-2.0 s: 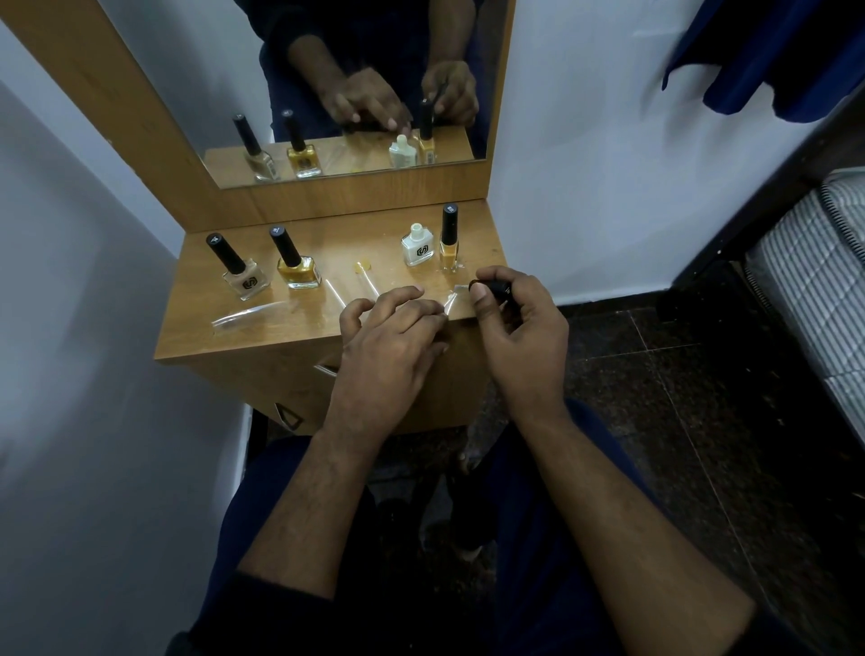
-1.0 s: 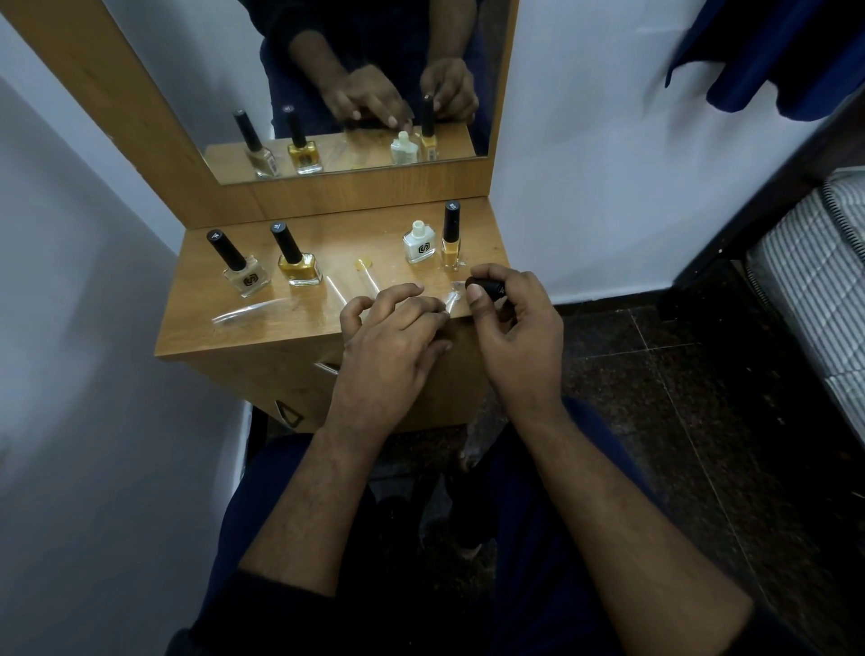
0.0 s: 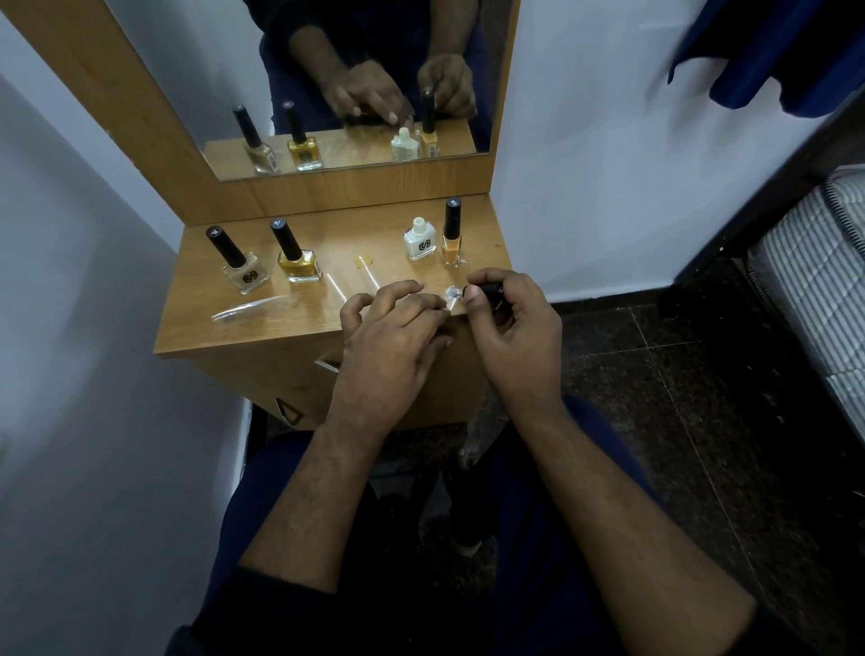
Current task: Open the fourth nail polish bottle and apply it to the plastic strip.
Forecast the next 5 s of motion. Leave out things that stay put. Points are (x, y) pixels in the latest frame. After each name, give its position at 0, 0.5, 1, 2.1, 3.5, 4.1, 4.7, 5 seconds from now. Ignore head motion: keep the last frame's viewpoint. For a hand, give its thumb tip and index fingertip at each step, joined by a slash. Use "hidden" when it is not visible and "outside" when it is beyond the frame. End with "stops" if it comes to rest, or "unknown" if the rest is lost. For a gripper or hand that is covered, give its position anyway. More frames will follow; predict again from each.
white nail polish bottle: (420, 241) (420, 241) (420, 241) (420, 241) (412, 235) (368, 381) (338, 450) (345, 454)
black brush cap: (488, 293) (482, 292) (497, 294) (502, 284) (474, 273) (474, 309) (464, 401) (471, 408)
left hand: (443, 338)/(443, 314) (444, 338)/(442, 314) (447, 335)/(443, 313) (418, 328)/(442, 294) (417, 240)/(366, 188) (381, 381)/(337, 351) (349, 453)/(330, 420) (364, 454)/(352, 435)
right hand: (476, 291)/(475, 277) (471, 292)/(471, 273) (483, 289)/(482, 279) (491, 280)/(490, 268) (469, 276)/(471, 259) (470, 315)/(464, 294) (460, 412)/(451, 381) (467, 417)/(456, 387)

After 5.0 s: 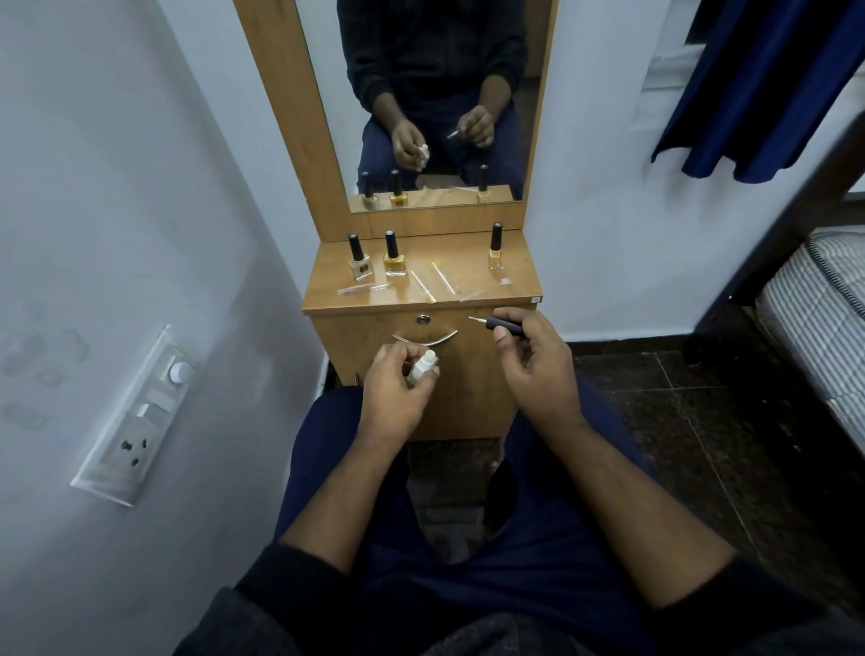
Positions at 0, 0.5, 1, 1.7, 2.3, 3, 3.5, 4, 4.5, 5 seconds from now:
black brush cap: (504, 325) (502, 331) (482, 348) (478, 353) (469, 362) (465, 354) (470, 357) (460, 363) stops
left hand: (433, 368)/(427, 355) (434, 370)/(430, 353) (438, 375)/(436, 358) (438, 377)/(437, 358) (448, 377)/(444, 353) (432, 347)/(447, 360) (440, 356)/(444, 352) (438, 350)/(453, 364) (431, 345)/(446, 361) (439, 350)/(450, 365)
right hand: (501, 329)/(496, 313) (496, 331)/(492, 320) (478, 345)/(472, 346) (474, 349)/(467, 351) (466, 362)/(459, 354) (467, 361)/(456, 344) (463, 355)/(466, 354) (462, 355)/(461, 358) (458, 368)/(448, 348) (457, 373)/(457, 364)

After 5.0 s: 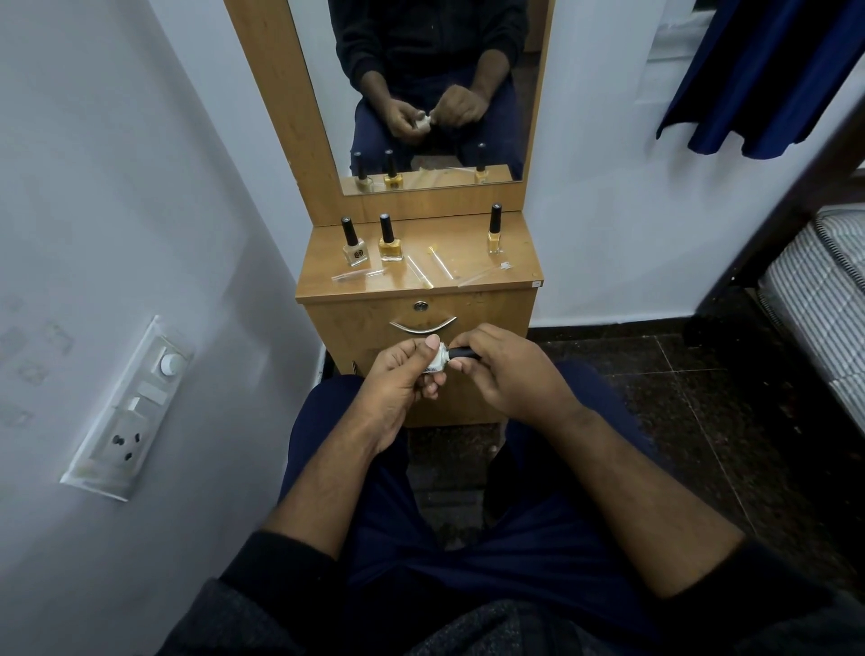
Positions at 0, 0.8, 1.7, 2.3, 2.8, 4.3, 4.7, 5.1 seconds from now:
black brush cap: (462, 353) hidden (465, 354) (462, 352) (463, 362) (464, 367) (473, 369) (455, 352)
left hand: (437, 338)/(449, 354) (447, 360)/(452, 358) (434, 351)/(440, 346) (437, 348)/(443, 352) (448, 365)/(445, 354) (451, 365)/(451, 349) (459, 377)/(456, 356) (435, 350)/(435, 335)
right hand: (456, 361)/(455, 352) (459, 356)/(477, 395) (457, 361)/(457, 348) (459, 350)/(455, 346) (465, 340)/(469, 380) (467, 336)/(469, 364) (471, 336)/(469, 368) (456, 352)/(472, 362)

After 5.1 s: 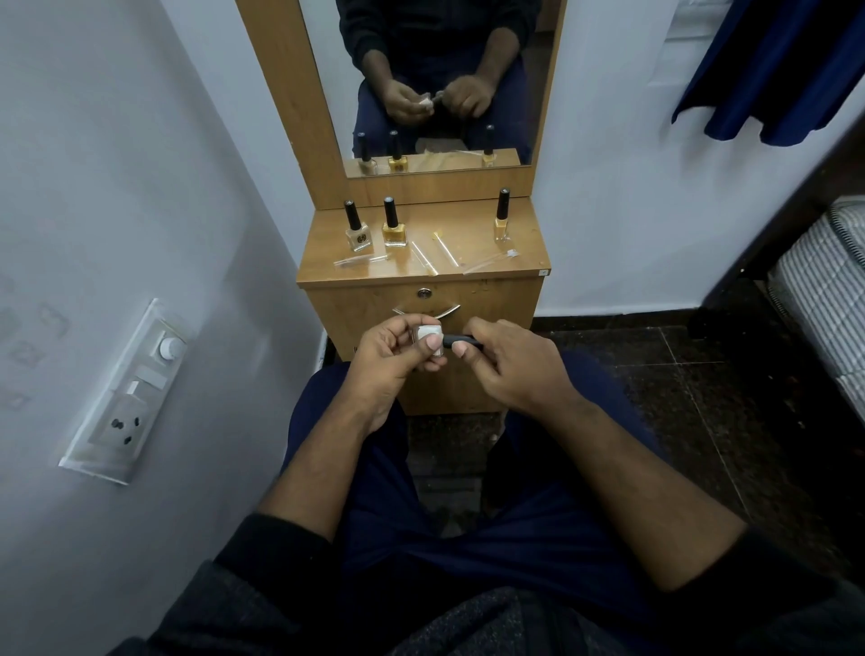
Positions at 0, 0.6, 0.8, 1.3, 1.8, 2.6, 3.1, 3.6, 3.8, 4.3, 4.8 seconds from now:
white nail polish bottle: (430, 337) (440, 350) (437, 341) (435, 338) (445, 342) (450, 348) (444, 345) (444, 330) (438, 308) (437, 269) (451, 206)
black brush cap: (459, 341) (470, 352) (459, 342) (469, 346) (468, 350) (474, 349) (467, 341) (478, 309) (471, 297) (461, 249) (462, 194)
left hand: (439, 338)/(439, 324) (455, 361)/(452, 342) (449, 344)/(447, 336) (442, 346)/(442, 329) (456, 352)/(455, 332) (467, 354)/(455, 340) (464, 356)/(446, 338) (445, 332)/(442, 323) (443, 317)/(438, 308) (440, 280)/(432, 266) (444, 248)/(437, 235)
right hand: (461, 341)/(476, 351) (473, 337)/(497, 371) (461, 335)/(477, 359) (451, 337)/(464, 370) (464, 336)/(488, 363) (477, 325)/(485, 370) (470, 316)/(474, 348) (465, 309)/(466, 300) (464, 297)/(463, 288) (453, 255)/(462, 232) (462, 204)/(459, 184)

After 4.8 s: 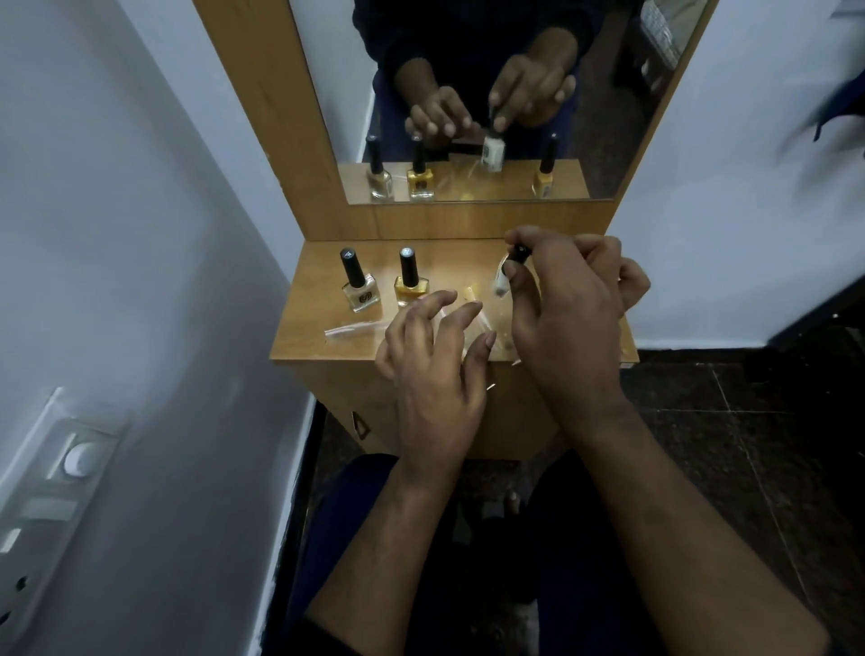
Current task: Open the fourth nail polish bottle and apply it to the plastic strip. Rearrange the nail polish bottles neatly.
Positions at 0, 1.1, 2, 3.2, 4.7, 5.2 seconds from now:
white nail polish bottle: (503, 277) (515, 295) (526, 293) (520, 284) stops
left hand: (485, 332)/(475, 308) (496, 339)/(488, 312) (544, 283)/(523, 247) (525, 289)/(493, 237) (416, 298)/(385, 278) (348, 293)/(325, 277)
right hand: (518, 269)/(516, 239) (608, 277)/(604, 251) (562, 277)/(576, 246) (597, 271)/(596, 247) (511, 282)/(534, 237) (407, 263)/(416, 231)

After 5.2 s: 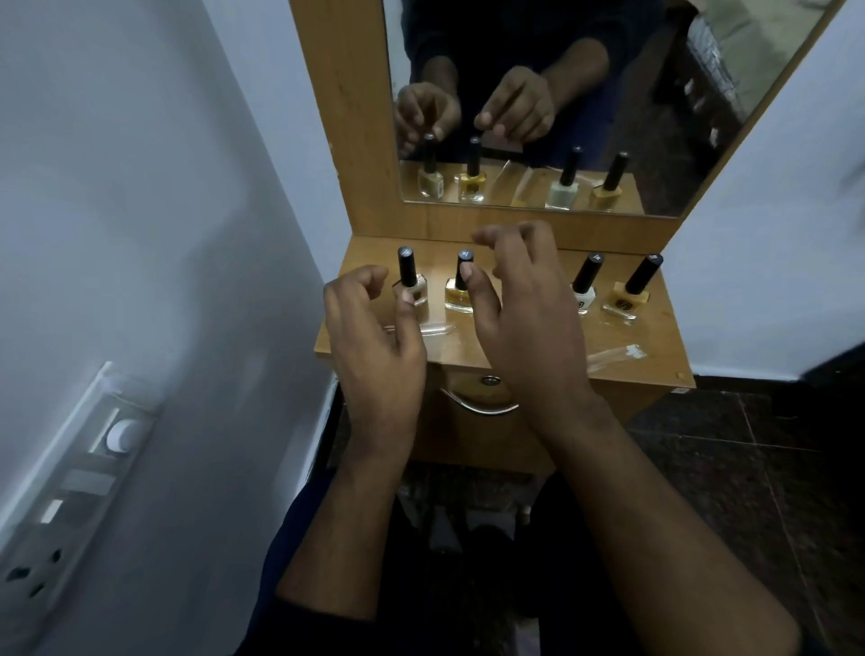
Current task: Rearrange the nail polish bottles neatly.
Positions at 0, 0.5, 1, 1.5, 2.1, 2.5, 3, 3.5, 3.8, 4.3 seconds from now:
white nail polish bottle: (580, 298) (580, 298) (580, 298) (580, 298) (580, 298) (580, 298) (580, 298) (580, 298) (566, 290) (536, 253)
black brush cap: (588, 272) (588, 272) hidden hidden hidden hidden hidden hidden hidden (547, 218)
beige nail polish bottle: (409, 281) (408, 278) (439, 266) (452, 264) (453, 238) stops
yellow nail polish bottle: (461, 285) (461, 283) (497, 268) (495, 268) (491, 244) stops
clear plastic strip: (419, 330) (419, 330) (435, 325) (448, 327) (447, 338) (445, 341) (438, 347) (433, 341) stops
left hand: (403, 292)/(381, 274) (421, 274)/(405, 266) (442, 263)/(434, 248) (456, 261)/(446, 245) (463, 235)/(449, 220) (457, 236)/(444, 218) (445, 244)/(444, 225) (381, 207)/(409, 220) (375, 207)/(406, 224) (414, 216)/(426, 224)
right hand: (468, 266)/(479, 235) (471, 257)/(470, 250) (495, 242)/(508, 223) (495, 239)/(509, 220) (492, 214)/(511, 195) (491, 211)/(509, 194) (489, 216)/(518, 180) (543, 259)/(564, 246) (572, 268)/(565, 258) (532, 230)/(533, 204)

